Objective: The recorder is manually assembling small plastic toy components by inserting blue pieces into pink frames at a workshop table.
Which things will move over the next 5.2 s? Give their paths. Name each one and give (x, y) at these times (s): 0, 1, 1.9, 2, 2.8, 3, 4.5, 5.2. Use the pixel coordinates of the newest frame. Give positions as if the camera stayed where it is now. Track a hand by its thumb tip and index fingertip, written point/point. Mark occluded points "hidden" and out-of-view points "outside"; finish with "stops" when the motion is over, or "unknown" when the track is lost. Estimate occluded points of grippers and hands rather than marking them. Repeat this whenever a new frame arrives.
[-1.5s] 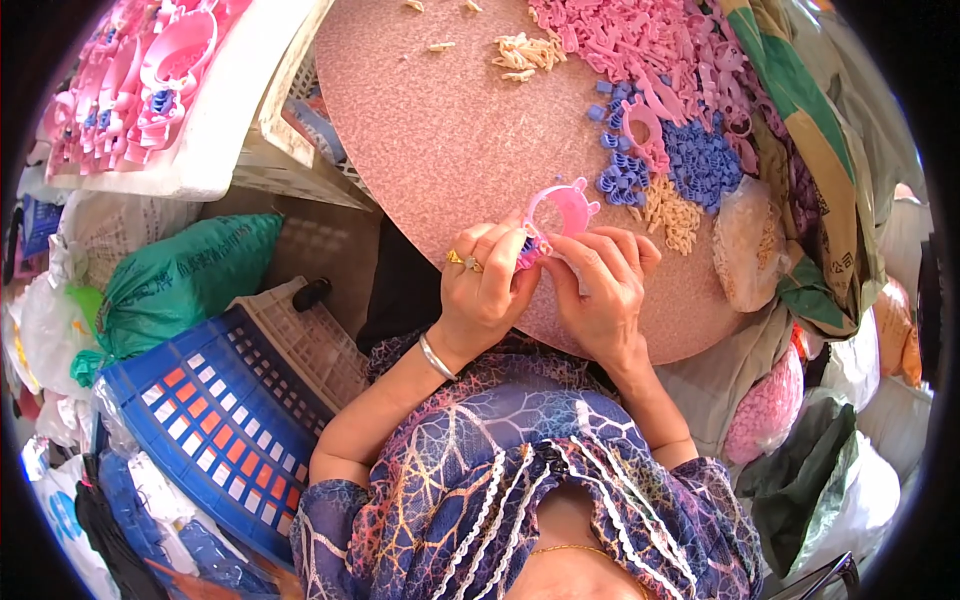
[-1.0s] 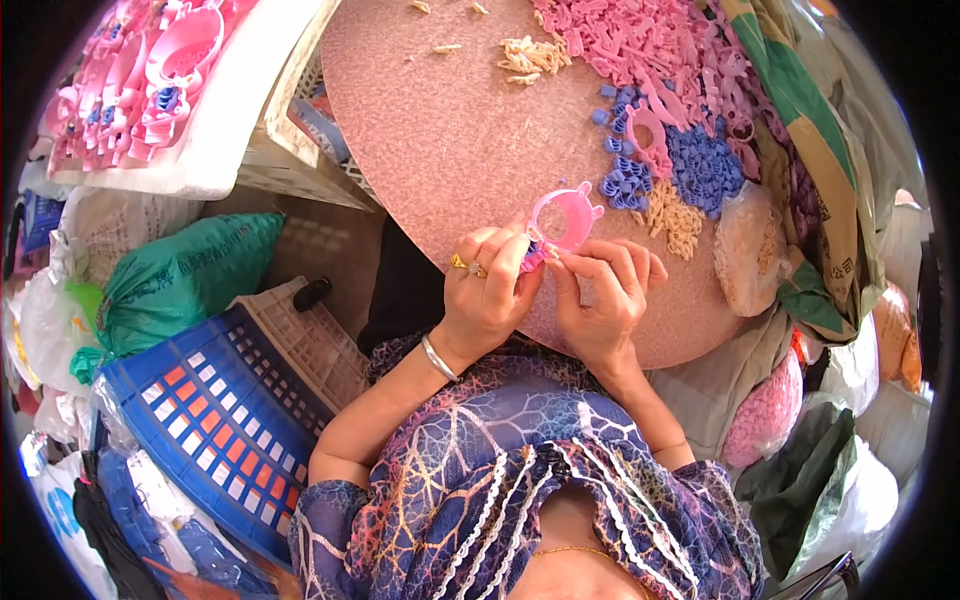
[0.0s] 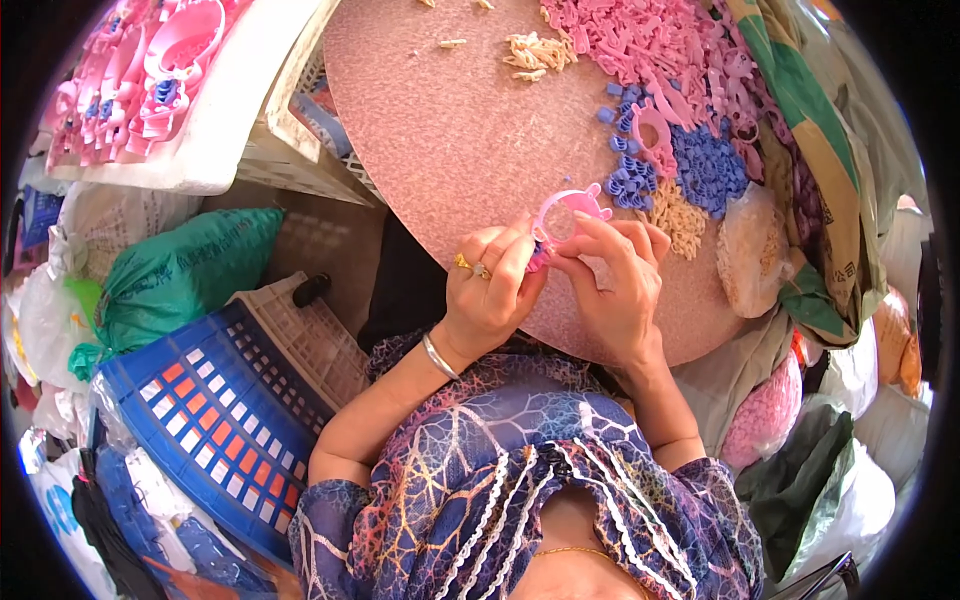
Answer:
pink bear-shaped plastic frame: (564, 223) (557, 224) (554, 225) (558, 228) (541, 267) (508, 308) (501, 294) (503, 305)
small blue plastic insert: (537, 250) hidden (528, 248) (531, 245) (507, 314) (500, 334) (496, 313) (499, 310)
left hand: (541, 257)/(531, 235) (541, 260)/(534, 241) (542, 263)/(522, 227) (542, 262)/(523, 223) (508, 299)/(526, 256) (470, 320)/(494, 303) (497, 324)/(462, 292) (469, 288)/(481, 289)
right hand: (556, 258)/(572, 221) (556, 252)/(560, 201) (571, 257)/(564, 228) (589, 246)/(593, 221) (550, 295)/(566, 247) (516, 339)/(510, 284) (512, 318)/(500, 274) (514, 317)/(500, 283)

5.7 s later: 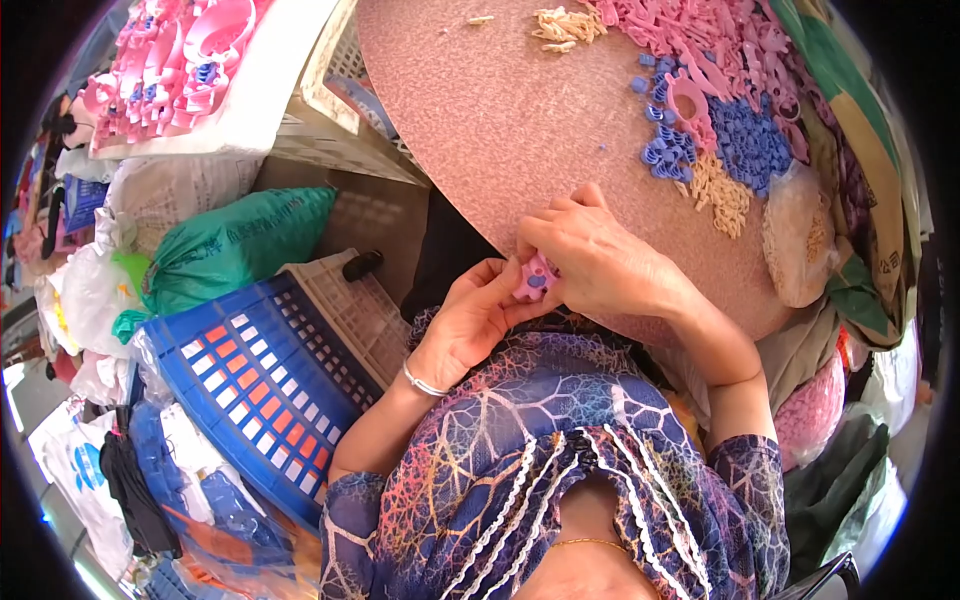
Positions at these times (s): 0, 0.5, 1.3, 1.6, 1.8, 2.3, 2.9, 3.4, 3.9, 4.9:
pink bear-shaped plastic frame: (535, 274) (539, 269) (538, 186) (566, 189) (564, 200) (570, 212) (559, 199) (555, 186) (541, 189) (568, 201)
small blue plastic insert: (535, 280) (515, 241) (581, 220) (541, 226) (542, 219) (552, 229) (541, 225) (585, 240) (640, 219) (545, 227)
left hand: (509, 255)/(520, 268) (543, 311)/(520, 273) (526, 233)/(503, 198) (530, 235)/(541, 200) (536, 240)/(527, 182) (553, 253)/(527, 193) (535, 247)/(528, 203) (535, 240)/(547, 216) (529, 235)/(510, 191) (544, 256)/(530, 220)
right hand: (549, 286)/(537, 257) (555, 298)/(544, 282) (570, 243)/(571, 222) (552, 236)/(557, 216) (549, 235)/(558, 215) (565, 232)/(569, 205) (559, 239)/(558, 224) (550, 232)/(552, 227) (608, 218)/(616, 205) (548, 244)/(569, 234)

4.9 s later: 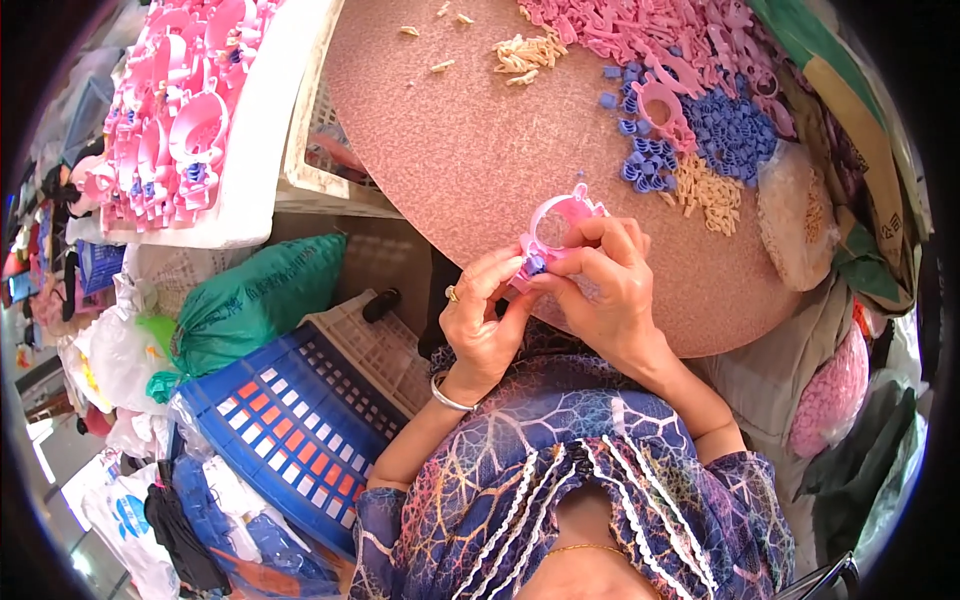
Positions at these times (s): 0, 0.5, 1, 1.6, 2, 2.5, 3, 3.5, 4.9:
pink bear-shaped plastic frame: (554, 234) (553, 240) (535, 244) (538, 230) (552, 235) (552, 233) (553, 234) (553, 240) (537, 244)
small blue plastic insert: (534, 264) (531, 271) (507, 266) (516, 255) (537, 258) (532, 259) (532, 266) (533, 271) (517, 269)
small beige plastic peg: (590, 215) (590, 215) (590, 215) (580, 205) (549, 234) (551, 262) (550, 267) (542, 272) (530, 270)
left hand: (540, 289)/(520, 259) (535, 293)/(512, 261) (515, 289)/(498, 263) (524, 281)/(509, 259) (537, 287)/(528, 264) (537, 285)/(528, 268) (537, 289)/(531, 277) (536, 290)/(531, 281) (521, 287)/(509, 277)
right hand: (541, 278)/(558, 267) (551, 265)/(571, 231) (630, 214)/(633, 192) (603, 203)/(603, 194) (568, 242)/(567, 235) (576, 270)/(570, 259) (568, 271)/(568, 246) (572, 276)/(569, 243) (543, 278)/(557, 268)

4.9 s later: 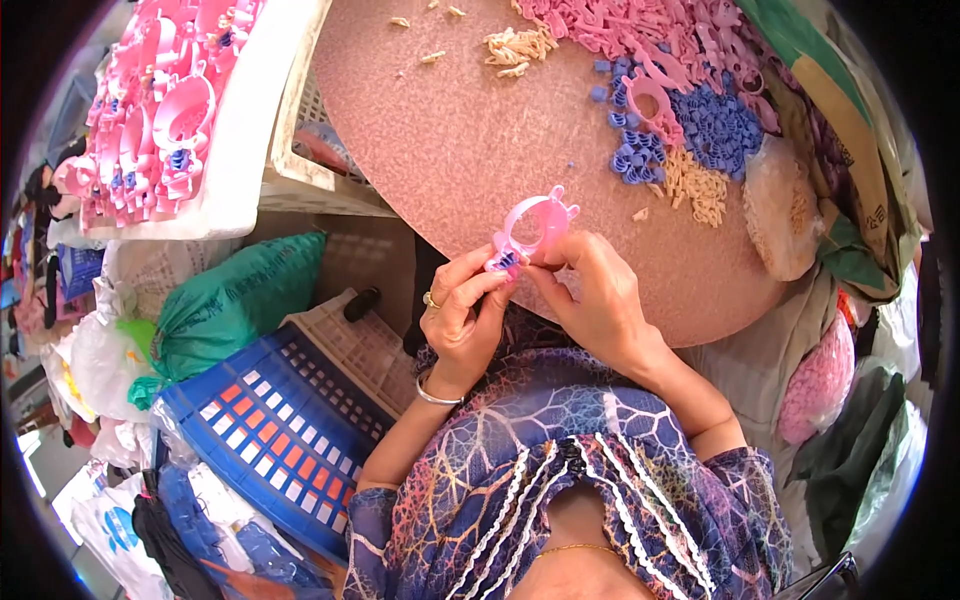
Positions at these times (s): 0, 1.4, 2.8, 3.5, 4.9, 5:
pink bear-shaped plastic frame: (528, 235) (530, 242) (530, 241) (515, 226) (557, 236) (557, 235)
small blue plastic insert: (507, 261) (535, 269) (537, 267) (525, 261) (550, 276) (550, 277)
small beige plastic peg: (641, 214) (641, 214) (641, 214) hidden (547, 269) (546, 268)
left hand: (510, 279)/(499, 270) (536, 293)/(518, 241) (540, 291)/(519, 243) (532, 281)/(514, 230) (551, 298)/(538, 231) (553, 298)/(540, 231)
right hand: (534, 269)/(550, 259) (558, 265)/(578, 246) (559, 270)/(558, 258) (555, 254)/(580, 207) (575, 281)/(567, 268) (572, 287)/(565, 270)

